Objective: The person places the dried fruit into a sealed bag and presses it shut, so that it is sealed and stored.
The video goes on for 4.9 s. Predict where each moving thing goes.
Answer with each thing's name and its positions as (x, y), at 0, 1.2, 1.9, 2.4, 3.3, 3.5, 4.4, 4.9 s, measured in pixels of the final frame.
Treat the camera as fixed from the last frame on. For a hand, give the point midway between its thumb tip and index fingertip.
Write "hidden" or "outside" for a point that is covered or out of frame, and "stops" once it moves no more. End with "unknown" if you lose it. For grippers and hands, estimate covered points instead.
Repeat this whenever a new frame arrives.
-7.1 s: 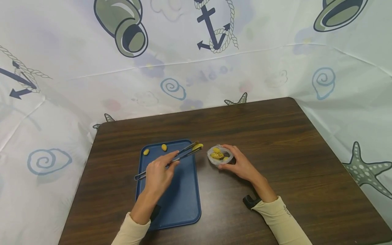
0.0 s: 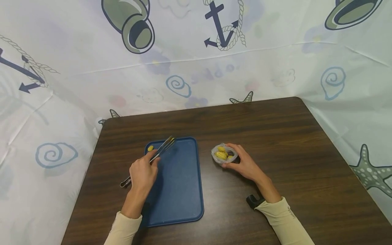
metal tongs: (148, 162) (159, 159) (165, 160) (168, 160) (175, 160) (177, 160) (187, 160) (193, 158)
small yellow dried fruit: (171, 140) (186, 138) (193, 141) (197, 141) (205, 144) (208, 145) (217, 147) (222, 148)
left hand: (153, 154) (165, 152) (170, 154) (174, 154) (182, 156) (184, 156) (194, 157) (199, 156)

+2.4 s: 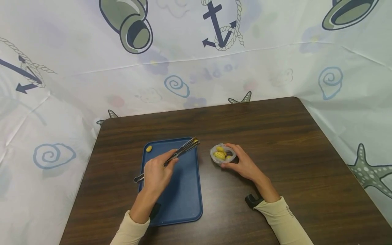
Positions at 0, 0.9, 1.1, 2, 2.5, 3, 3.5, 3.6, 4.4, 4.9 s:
metal tongs: (167, 160) (174, 160) (176, 160) (186, 160) (191, 158) (186, 158) (178, 160) (176, 160) (168, 160) (163, 160)
small yellow dried fruit: (195, 142) (203, 144) (206, 145) (216, 147) (220, 148) (229, 154) stops
left hand: (173, 154) (180, 156) (182, 156) (193, 157) (197, 156) (191, 155) (184, 155) (182, 155) (173, 154) (169, 154)

